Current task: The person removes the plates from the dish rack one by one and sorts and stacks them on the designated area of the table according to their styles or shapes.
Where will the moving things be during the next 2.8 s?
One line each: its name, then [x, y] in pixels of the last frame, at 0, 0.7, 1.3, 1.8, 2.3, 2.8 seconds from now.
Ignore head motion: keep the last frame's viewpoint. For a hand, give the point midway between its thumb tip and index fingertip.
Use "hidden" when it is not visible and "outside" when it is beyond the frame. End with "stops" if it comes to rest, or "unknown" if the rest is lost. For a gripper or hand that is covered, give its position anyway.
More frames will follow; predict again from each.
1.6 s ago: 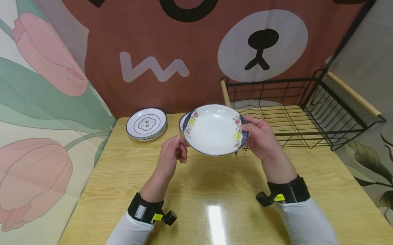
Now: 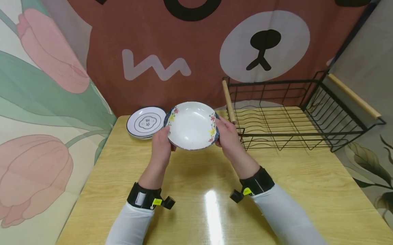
left hand: [173, 131] [178, 123] [182, 127] stops

